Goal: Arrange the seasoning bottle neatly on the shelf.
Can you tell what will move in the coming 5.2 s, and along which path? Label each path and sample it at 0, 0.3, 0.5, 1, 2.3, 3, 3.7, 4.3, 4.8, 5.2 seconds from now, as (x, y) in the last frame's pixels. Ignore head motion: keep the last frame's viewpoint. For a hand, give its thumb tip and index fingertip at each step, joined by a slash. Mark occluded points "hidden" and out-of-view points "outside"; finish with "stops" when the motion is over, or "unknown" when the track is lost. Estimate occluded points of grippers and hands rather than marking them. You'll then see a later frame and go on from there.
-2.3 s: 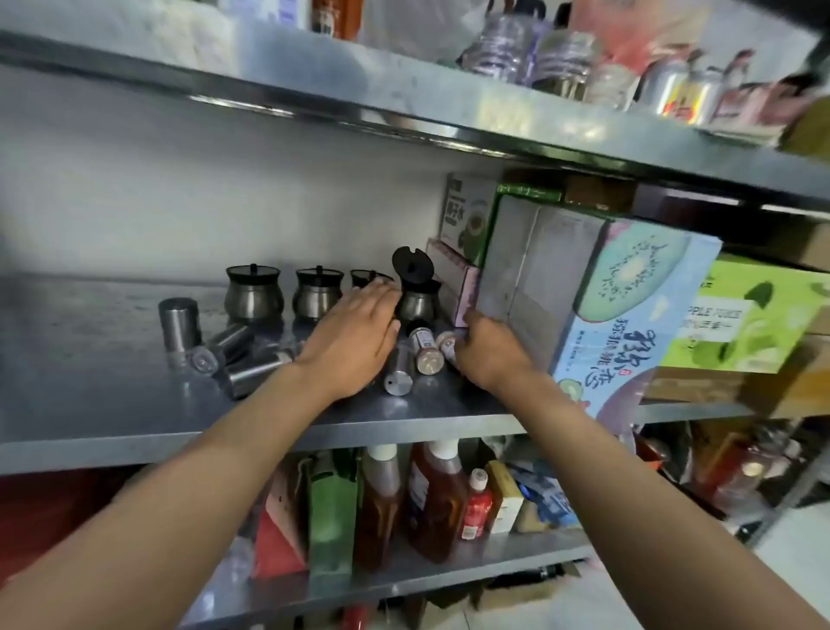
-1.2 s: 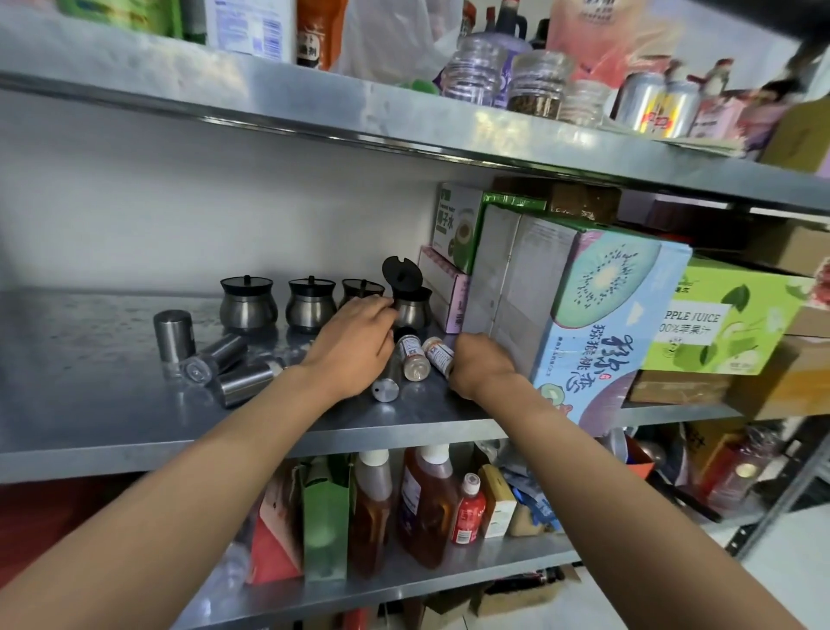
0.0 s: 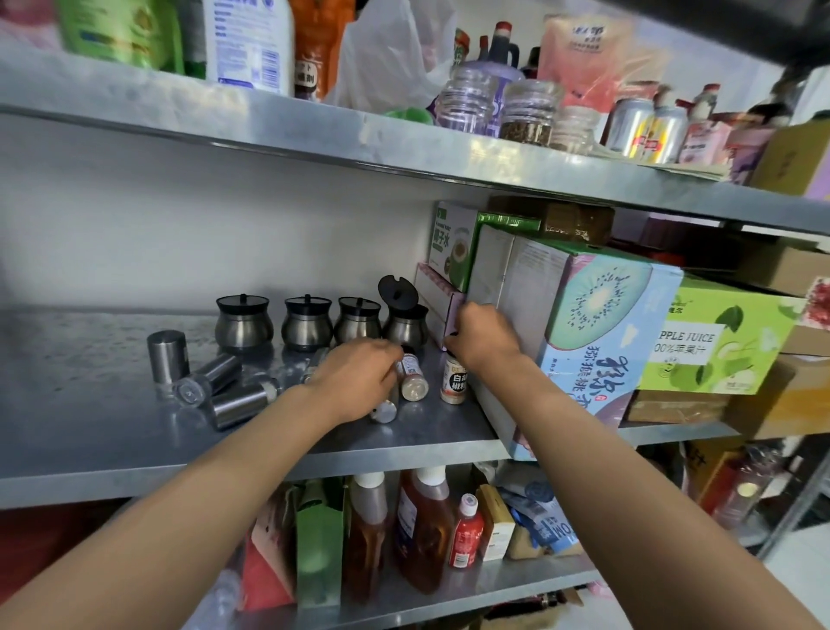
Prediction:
black-capped spice bottle with white and orange label: (410, 375) (410, 375) (410, 375) (410, 375) (418, 365) (416, 396) (416, 397) (414, 359) (412, 365) (411, 365)
left hand: (389, 367)/(390, 366) (363, 348)/(366, 347) (337, 349)/(345, 346) (376, 345)/(393, 343) (403, 338)/(419, 339) (406, 355)/(415, 362) (434, 375)/(423, 367) (425, 340)/(426, 324) (415, 351)/(418, 314) (391, 329)/(399, 306)
right hand: (452, 335)/(464, 314) (457, 324)/(460, 318) (457, 324)/(458, 318) (455, 347)/(458, 354) (462, 317)/(448, 316) (475, 322)/(462, 322) (470, 318)/(454, 316) (466, 307)/(457, 308) (464, 322)/(459, 331) (449, 321)/(437, 319)

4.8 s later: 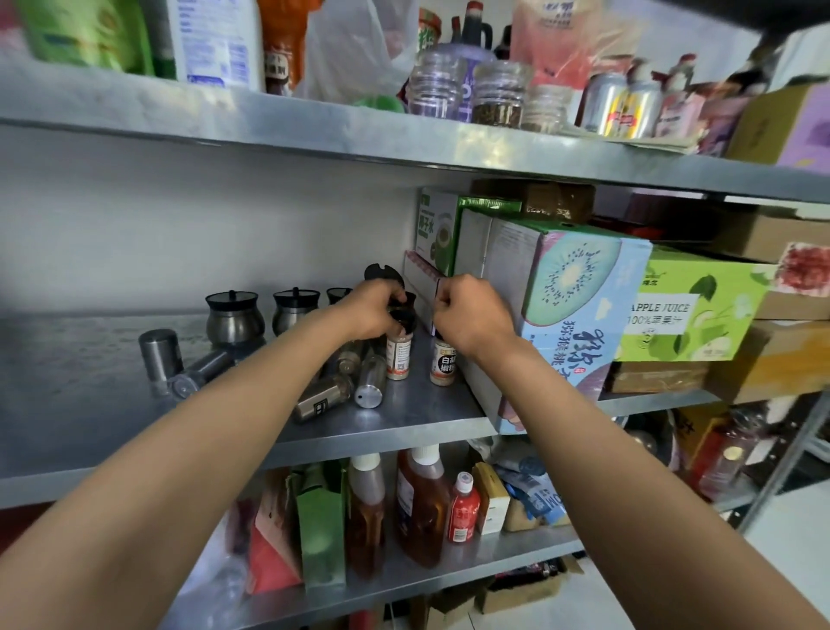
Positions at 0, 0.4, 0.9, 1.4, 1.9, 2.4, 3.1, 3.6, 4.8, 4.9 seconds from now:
steel seasoning shaker: (371, 382) (371, 382) (371, 382) (371, 382) (371, 382) (371, 382) (377, 392) (381, 366) (372, 357) (372, 357)
left hand: (401, 336)/(403, 300) (375, 315)/(382, 293) (348, 319)/(357, 304) (357, 328)/(367, 315) (355, 334)/(368, 333) (362, 355)/(375, 357) (358, 389)/(392, 379) (391, 374)/(375, 352) (370, 304)/(348, 320) (349, 297)/(337, 310)
right hand: (446, 304)/(442, 314) (431, 304)/(420, 304) (405, 332)/(390, 310) (402, 316)/(405, 316) (394, 296)/(415, 296) (406, 321)/(423, 313) (406, 301)/(424, 295) (423, 285)/(434, 271) (420, 299)/(404, 286) (406, 300)/(395, 296)

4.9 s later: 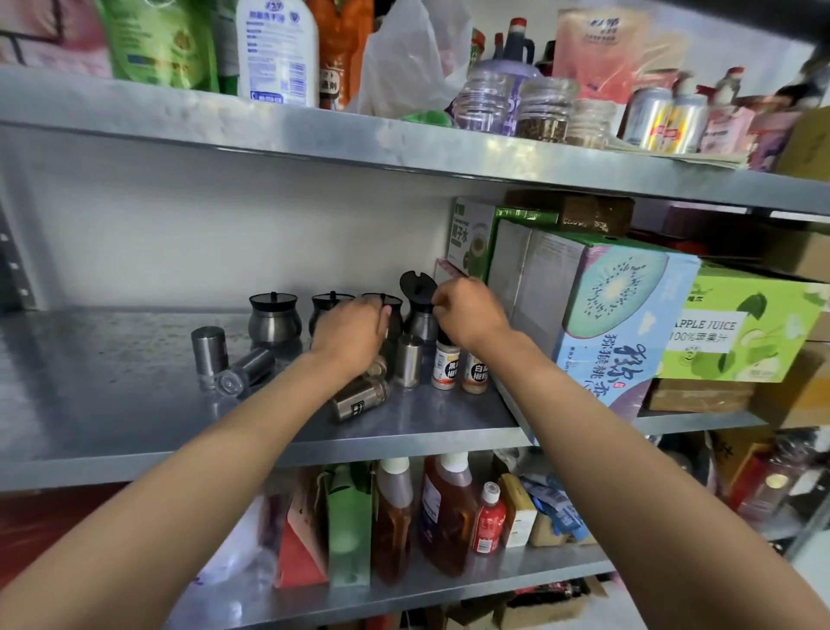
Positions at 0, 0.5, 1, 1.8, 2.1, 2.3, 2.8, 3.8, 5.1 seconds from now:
steel shaker with black label: (361, 399) (361, 399) (361, 399) (361, 399) (361, 399) (361, 399) (361, 399) (358, 397) (396, 374)
left hand: (389, 302)/(376, 315) (369, 308)/(358, 322) (361, 307)/(351, 322) (359, 311)/(348, 330) (356, 311)/(346, 328) (354, 314)/(343, 334) (356, 338)/(348, 355) (346, 418)/(336, 395) (399, 365)/(405, 343)
right hand: (443, 307)/(432, 303) (394, 339)/(412, 340) (413, 352)/(413, 342) (402, 351)/(411, 344) (409, 345)/(412, 345) (393, 333)/(408, 332) (414, 334)/(412, 336) (410, 330)/(416, 338) (431, 313)/(437, 330)

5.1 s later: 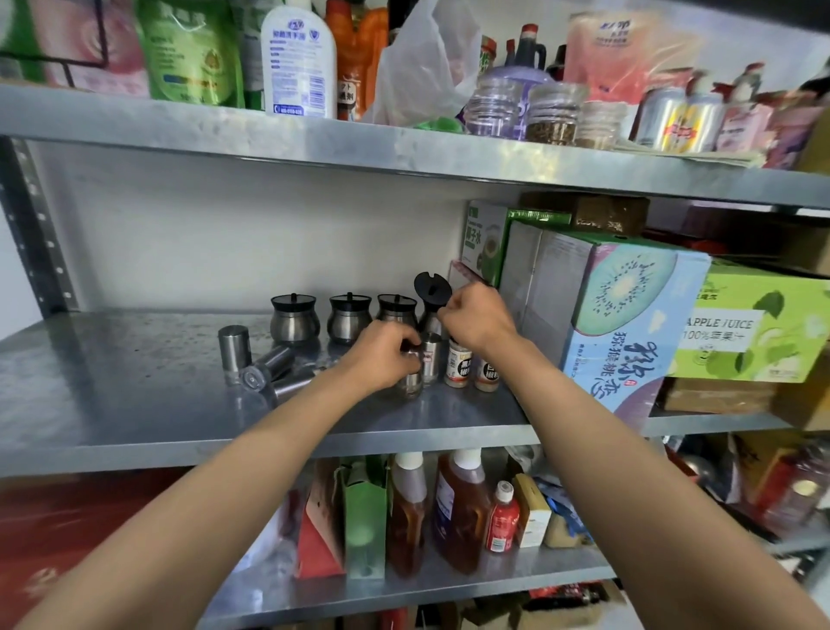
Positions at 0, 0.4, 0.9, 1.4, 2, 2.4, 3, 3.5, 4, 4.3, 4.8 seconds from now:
left hand: (413, 362)/(418, 341) (410, 356)/(417, 337) (374, 327)/(385, 324) (405, 332)/(415, 335) (404, 331)/(399, 331) (401, 329)/(393, 327) (401, 335)/(399, 327) (400, 338)/(400, 323) (363, 328)/(371, 322) (360, 341)/(371, 339) (365, 343)/(367, 350)
right hand: (443, 312)/(449, 328) (441, 314)/(445, 330) (435, 302)/(442, 317) (431, 300)/(439, 316) (451, 300)/(459, 315) (441, 304)/(446, 319) (443, 301)/(447, 317) (436, 303)/(440, 319) (412, 300)/(416, 318) (399, 298)/(399, 312) (393, 291)/(395, 304)

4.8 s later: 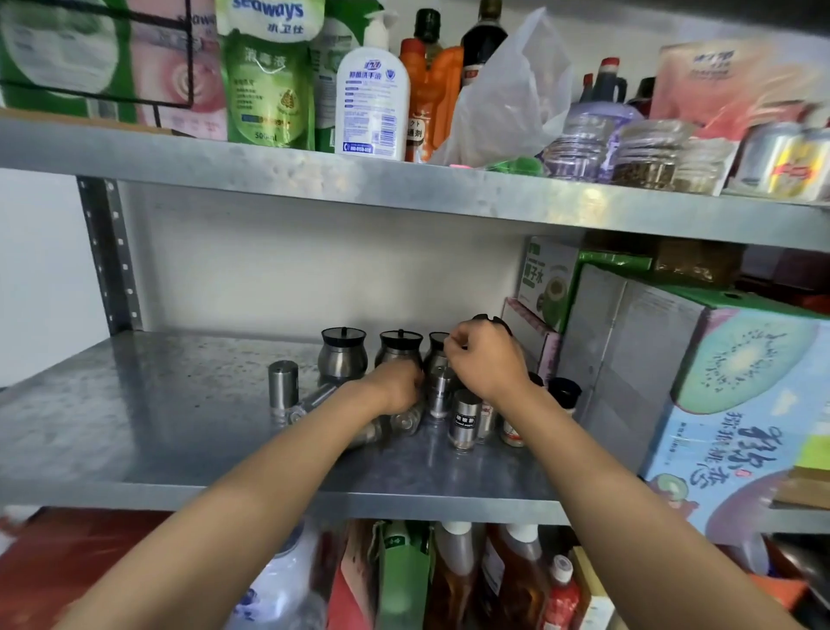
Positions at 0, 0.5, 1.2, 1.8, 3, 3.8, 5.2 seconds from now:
steel shaker with white sticker: (406, 413) (406, 415) (402, 399) (403, 396) (396, 399) (386, 397) (394, 401)
left hand: (417, 388)/(418, 396) (427, 395)/(423, 390) (412, 381)/(409, 369) (398, 386)/(411, 365) (317, 366)/(349, 338) (329, 367)/(354, 341) (314, 383)/(337, 367)
right hand: (453, 338)/(453, 351) (459, 339)/(457, 350) (456, 338)/(453, 350) (451, 337)/(450, 349) (402, 363)/(409, 357) (393, 364)/(392, 373) (384, 373)/(405, 360)

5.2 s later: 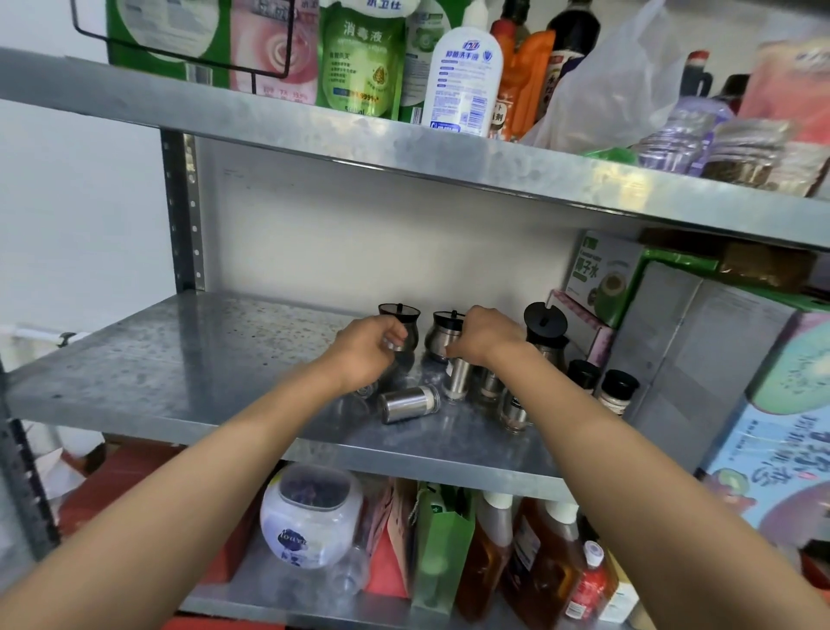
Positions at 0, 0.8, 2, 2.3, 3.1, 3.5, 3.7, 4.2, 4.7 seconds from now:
plain steel shaker with glass base: (409, 403) (409, 403) (409, 384) (418, 377) (422, 377) (422, 378) (425, 378) stops
left hand: (383, 352)/(405, 339) (398, 398)/(388, 397) (407, 373)/(413, 357) (412, 370)/(420, 348) (386, 363)/(395, 334) (385, 362)/(394, 347) (390, 364)/(399, 347) (398, 363)/(406, 349) (397, 368)/(410, 352)
right hand: (446, 350)/(467, 339) (462, 342)/(470, 342) (469, 332)/(474, 341) (482, 328)/(483, 336) (441, 348)/(417, 338) (435, 364)/(425, 356) (428, 359)/(435, 355) (432, 337)/(439, 343) (431, 368)/(423, 353)

